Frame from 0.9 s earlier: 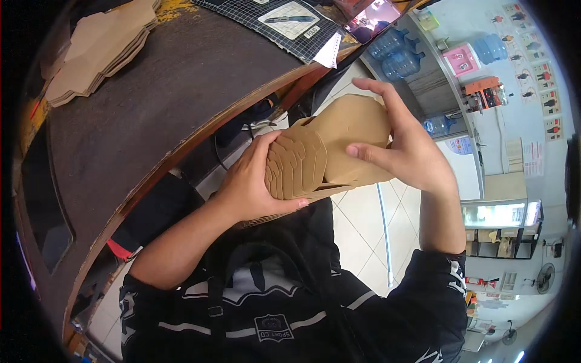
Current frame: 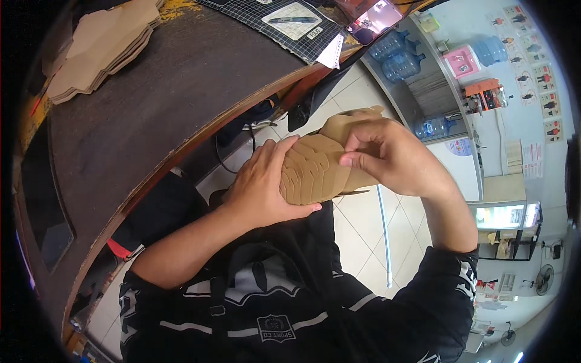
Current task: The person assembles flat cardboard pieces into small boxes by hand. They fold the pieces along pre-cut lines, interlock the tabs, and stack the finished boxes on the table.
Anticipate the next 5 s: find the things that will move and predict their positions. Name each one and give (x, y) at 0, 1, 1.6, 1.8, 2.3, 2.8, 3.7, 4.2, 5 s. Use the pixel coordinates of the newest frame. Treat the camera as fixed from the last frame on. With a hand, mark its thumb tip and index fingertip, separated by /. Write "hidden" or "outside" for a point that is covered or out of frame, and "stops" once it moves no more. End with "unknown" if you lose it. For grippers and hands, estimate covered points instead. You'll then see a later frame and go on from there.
stack of nested brown cardboard boxes: (304, 172) (299, 174) (297, 176) (301, 179) (311, 200) (312, 198) (300, 161) (305, 157) (285, 159)
folded brown cardboard box: (352, 132) (380, 137) (369, 150) (371, 156) (370, 195) hidden hidden hidden hidden
folded brown cardboard box: hidden hidden hidden hidden hidden hidden outside outside (195, 19)
left hand: (310, 206)/(295, 139) (293, 209)/(286, 136) (292, 211)/(287, 137) (294, 215)/(292, 141) (302, 230)/(306, 160) (305, 232)/(302, 159) (300, 193)/(275, 135) (304, 183)/(281, 129) (296, 172)/(275, 123)
right hand: (343, 161)/(354, 160) (387, 189)/(400, 185) (387, 203)/(392, 183) (402, 169)/(379, 145) (331, 219)/(307, 197) (316, 221)/(292, 195) outside outside (212, 47)/outside

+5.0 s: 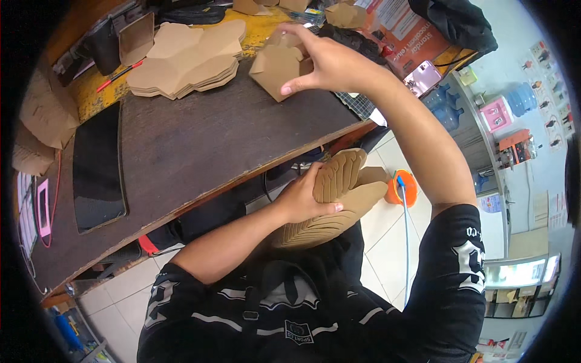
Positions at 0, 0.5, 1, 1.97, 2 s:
stack of nested brown cardboard boxes: (331, 198) (332, 199) (344, 223) (354, 218) (355, 217)
folded brown cardboard box: (278, 66) (393, 121) (407, 220) (388, 212) (388, 211)
left hand: (340, 210)/(327, 166) (336, 216)/(324, 167) (337, 256)/(339, 193) (347, 252)/(345, 188) (348, 252)/(345, 189)
right hand: (288, 93)/(279, 35) (399, 134)/(396, 119) (411, 259)/(394, 245) (344, 235)/(330, 220) (344, 235)/(329, 220)

